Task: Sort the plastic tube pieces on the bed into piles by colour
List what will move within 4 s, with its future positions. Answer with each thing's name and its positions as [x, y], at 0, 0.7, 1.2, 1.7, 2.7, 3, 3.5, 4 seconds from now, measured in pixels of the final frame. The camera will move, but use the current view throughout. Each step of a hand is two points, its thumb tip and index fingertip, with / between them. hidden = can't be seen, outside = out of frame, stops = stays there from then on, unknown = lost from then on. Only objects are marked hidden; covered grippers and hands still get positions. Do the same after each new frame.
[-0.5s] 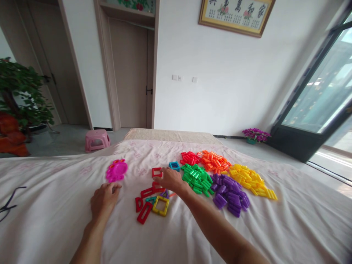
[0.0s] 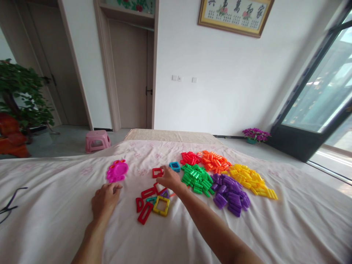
red square frame tile: [160, 188] [157, 187] [157, 170] [153, 171] [157, 168] stops
yellow square frame tile: [162, 206] [162, 206] [162, 206] [162, 206] [162, 206] [161, 203] [165, 190] [163, 182]
teal triangle tile: [152, 199] [152, 199] [152, 199] [152, 199] [152, 199] [152, 199] [156, 187] [141, 186]
left hand: [118, 188]/[119, 188] [118, 188]/[119, 188] [117, 188]/[119, 188] [118, 188]/[120, 188] [118, 188]/[119, 188] [118, 187]/[119, 188] [125, 184]/[127, 181] [141, 184]/[141, 181]
right hand: [159, 180]/[161, 169] [156, 195]/[153, 178] [157, 175]/[159, 163] [150, 181]/[154, 169] [155, 206]/[157, 190] [164, 207]/[161, 201] [165, 186]/[159, 187] [164, 178]/[158, 176]

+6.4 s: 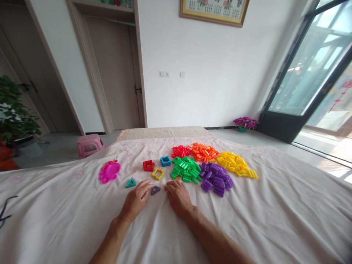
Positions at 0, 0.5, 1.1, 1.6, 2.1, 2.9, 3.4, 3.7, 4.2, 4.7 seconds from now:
red rectangular frame tile: [140, 188] [140, 188] [140, 188] [140, 188] [143, 185] [147, 185] stops
red rectangular frame tile: [138, 206] [138, 206] [138, 206] [138, 206] [138, 206] [138, 206] [142, 190] [146, 183] stops
red semicircle tile: [132, 199] [132, 199] [132, 199] [132, 199] [132, 199] [130, 190] [129, 192] [129, 193] [128, 194] [132, 186]
teal triangle tile: [131, 183] [131, 183] [139, 176] [144, 175] stops
left hand: [146, 190]/[154, 186] [128, 189]/[128, 180] [136, 174]/[136, 175] [140, 179]/[143, 173] [141, 190]/[144, 185] [135, 194]/[134, 187] [139, 194]/[143, 188] [146, 189]/[150, 184] [133, 190]/[137, 180] [135, 189]/[131, 186]

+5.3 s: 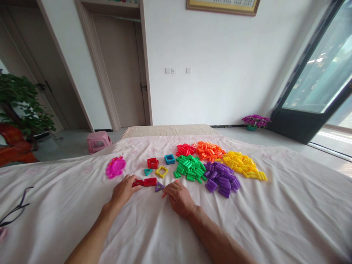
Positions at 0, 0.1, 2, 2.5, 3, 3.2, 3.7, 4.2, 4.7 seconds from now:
pink plastic toy plate: [116, 167] [116, 167] [141, 157] [149, 155] [157, 153] stops
left hand: [139, 184]/[137, 182] [133, 179]/[131, 175] [132, 156]/[131, 156] unknown

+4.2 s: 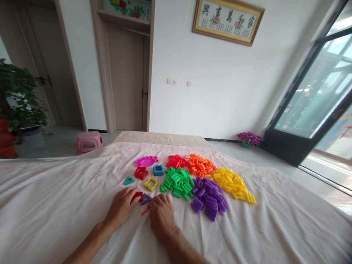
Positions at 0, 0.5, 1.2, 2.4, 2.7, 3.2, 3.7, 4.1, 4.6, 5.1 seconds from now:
left hand: [139, 197]/[141, 191] [111, 196]/[112, 191] [113, 197]/[116, 191] [119, 204]/[127, 195] [122, 204]/[127, 197] [121, 201]/[123, 196] stops
right hand: [151, 206]/[148, 208] [152, 208]/[148, 210] [156, 207]/[148, 209] [157, 206]/[150, 207] stops

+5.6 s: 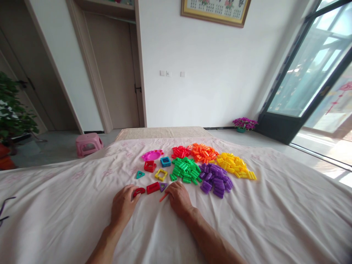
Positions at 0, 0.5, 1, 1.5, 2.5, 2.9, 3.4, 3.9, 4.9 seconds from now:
red square frame tile: [150, 168] [150, 168] [150, 168] [150, 168] [154, 167] [134, 171] [128, 174] stops
red square frame tile: [149, 164] [149, 164] [149, 164] [149, 164] [154, 165] [133, 167] [123, 172] stops
red rectangular frame tile: [153, 189] [153, 189] [153, 189] [153, 189] [153, 189] [153, 189] [153, 188] [143, 188] [122, 190]
red rectangular frame tile: [153, 187] [153, 187] [153, 187] [153, 187] [153, 187] [153, 187] [153, 186] [143, 186] [121, 188]
red semicircle tile: [139, 191] [139, 191] [139, 191] [139, 191] [139, 191] [139, 191] [133, 193] [126, 196] [125, 198]
left hand: [137, 193]/[138, 188] [136, 188]/[137, 187] [127, 190]/[129, 186] [149, 170]/[144, 164] [155, 169]/[153, 161] [135, 170]/[131, 166] [154, 187]/[154, 177] [150, 182]/[152, 174] [163, 171]/[168, 163]

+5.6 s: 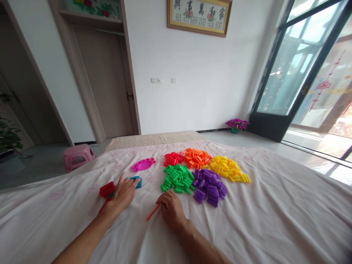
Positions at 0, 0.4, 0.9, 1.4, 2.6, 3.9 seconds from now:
pink plastic toy plate: [144, 164] [144, 164] [142, 165] [143, 172] [181, 166] [173, 173]
red rectangular frame tile: [107, 207] [107, 207] [107, 207] [107, 207] [121, 202] [119, 205]
red rectangular frame tile: [106, 205] [106, 205] [106, 205] [106, 205] [121, 199] [118, 203]
red semicircle tile: [109, 218] [109, 218] [109, 218] [109, 218] [122, 215] [116, 220]
pile of green tube pieces: [178, 179] [178, 179] [178, 179] [178, 179] [178, 179] [157, 194]
pile of purple tube pieces: [209, 186] [209, 186] [209, 186] [209, 186] [209, 186] [176, 201]
left hand: [133, 186]/[140, 179] [94, 198]/[92, 194] [97, 201]/[100, 199] unknown
right hand: [164, 204]/[156, 205] [154, 193]/[146, 189] [148, 175]/[146, 170] [149, 174]/[151, 167] [189, 169]/[186, 166] [181, 182]/[179, 178]

